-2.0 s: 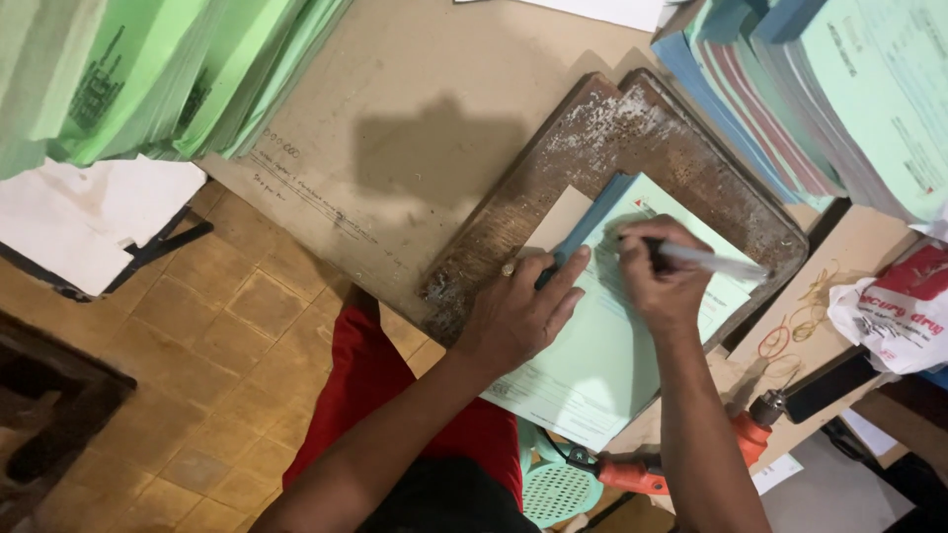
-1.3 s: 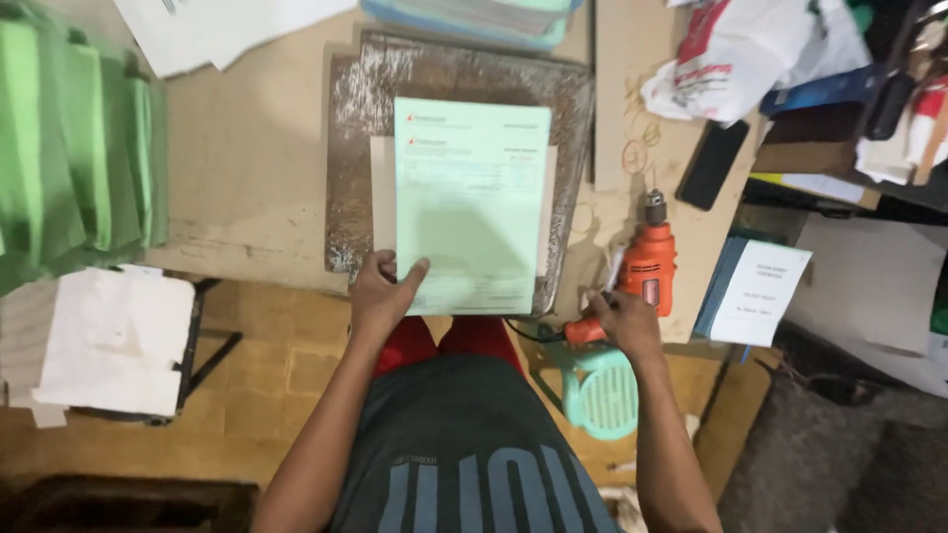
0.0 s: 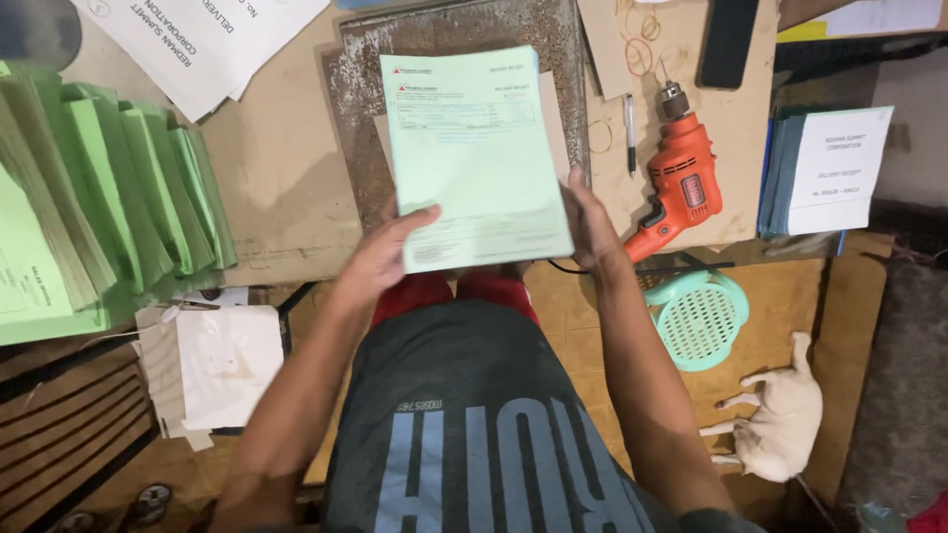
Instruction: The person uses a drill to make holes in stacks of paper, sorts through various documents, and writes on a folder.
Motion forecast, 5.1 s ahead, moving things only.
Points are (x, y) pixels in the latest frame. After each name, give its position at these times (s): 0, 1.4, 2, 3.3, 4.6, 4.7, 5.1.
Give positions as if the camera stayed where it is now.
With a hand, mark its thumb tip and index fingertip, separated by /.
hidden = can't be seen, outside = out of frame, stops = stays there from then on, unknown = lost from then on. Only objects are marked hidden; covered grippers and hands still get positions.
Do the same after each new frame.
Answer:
stack of green and blue receipt forms: (474, 160) (415, 199) (432, 185) (496, 138) (499, 127) stops
left hand: (448, 209)/(429, 173) (377, 220)/(335, 212) (380, 204)/(354, 191) (423, 167)/(392, 111) (419, 153)/(394, 117) (411, 148)/(391, 108) (419, 163)/(400, 119)
right hand: (569, 159)/(529, 172) (462, 173)/(481, 160) (456, 172)/(511, 149) (550, 171)/(572, 138) (556, 168)/(588, 127) (566, 170)/(598, 128) (542, 159)/(584, 128)

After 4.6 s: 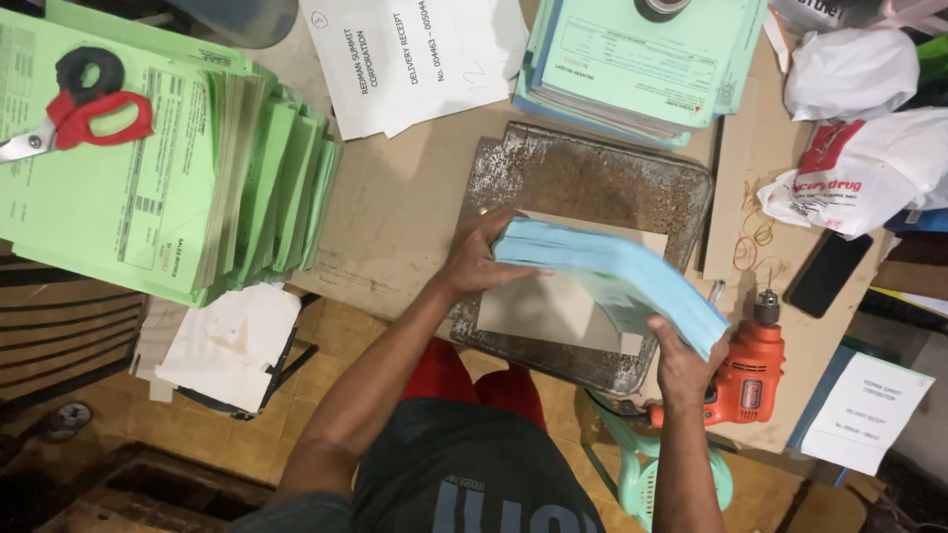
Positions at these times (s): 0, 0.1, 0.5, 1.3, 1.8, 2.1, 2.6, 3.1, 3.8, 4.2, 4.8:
stack of green and blue receipt forms: (615, 274) (615, 277) (613, 276) (551, 333) (546, 311) (614, 269) (630, 247) (610, 238) (607, 241) (591, 239) (591, 238)
left hand: (543, 272)/(534, 231) (542, 268)/(539, 227) (537, 280)/(536, 233) (514, 311)/(485, 284) (517, 283)/(500, 256) (537, 285)/(529, 238) (562, 246)/(555, 199) (585, 217)/(566, 180) (574, 208)/(565, 206) (560, 192)/(557, 178) (542, 200)/(546, 194)
right hand: (641, 323)/(685, 302) (649, 330)/(694, 307) (631, 309)/(678, 298) (573, 317)/(642, 304) (579, 306)/(641, 303) (640, 324)/(686, 311) (684, 320)/(750, 271) (620, 278)/(650, 232) (626, 280)/(648, 237) stops

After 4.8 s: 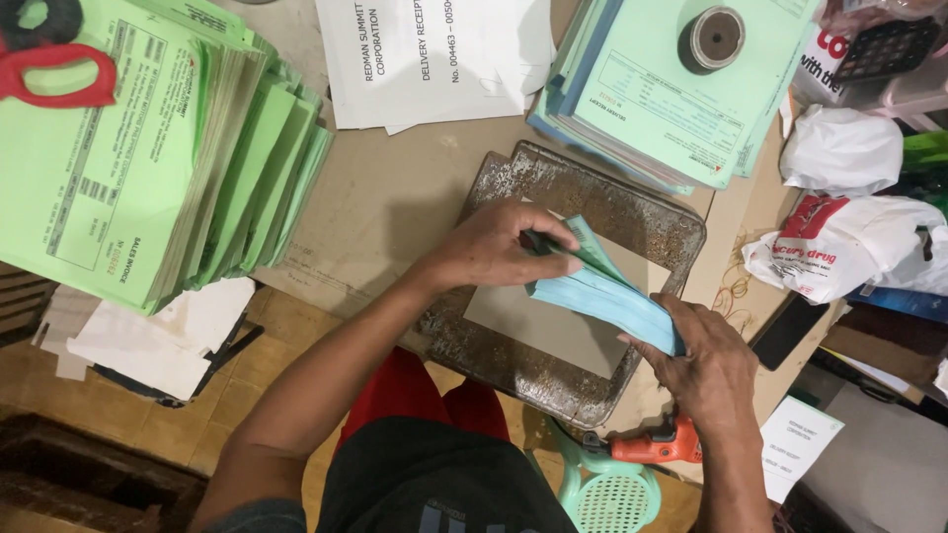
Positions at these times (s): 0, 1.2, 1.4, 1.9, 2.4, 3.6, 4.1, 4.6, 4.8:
stack of green and blue receipt forms: (607, 296) (608, 289) (608, 291) (608, 295) (607, 294) (602, 294) (609, 292) (612, 289) (637, 290)
left hand: (575, 259)/(574, 248) (579, 235)/(612, 240) (583, 240)/(615, 251) (579, 249)/(583, 258) (575, 250)/(552, 253) (551, 243)/(546, 256) (558, 302)/(582, 220) (586, 313)/(593, 223) (589, 298)/(589, 233)
right hand: (631, 337)/(657, 298) (632, 339)/(660, 296) (632, 339)/(659, 296) (635, 339)/(661, 295) (636, 338)/(662, 295) (642, 343)/(663, 300) (636, 341)/(663, 295) (615, 329)/(661, 270) (593, 311)/(617, 253)

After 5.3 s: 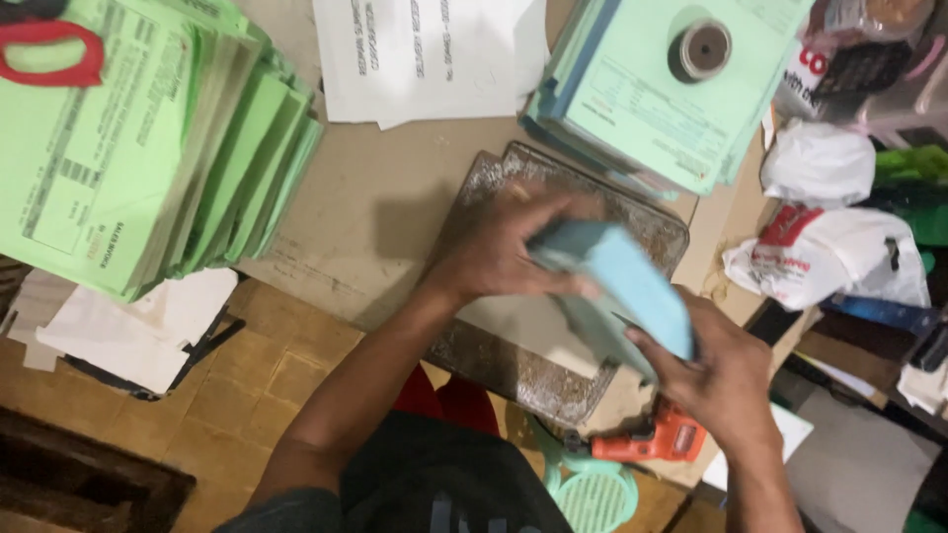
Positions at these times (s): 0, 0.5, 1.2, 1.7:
stack of green and blue receipt forms: (622, 289) (563, 331) (654, 322) (636, 326)
left hand: (581, 289)/(580, 212) (545, 347)/(512, 302) (578, 333)/(576, 266) (604, 337)/(593, 274)
right hand: (633, 338)/(661, 290) (585, 334)/(589, 336) (635, 359)/(674, 346) (655, 346)/(695, 324)

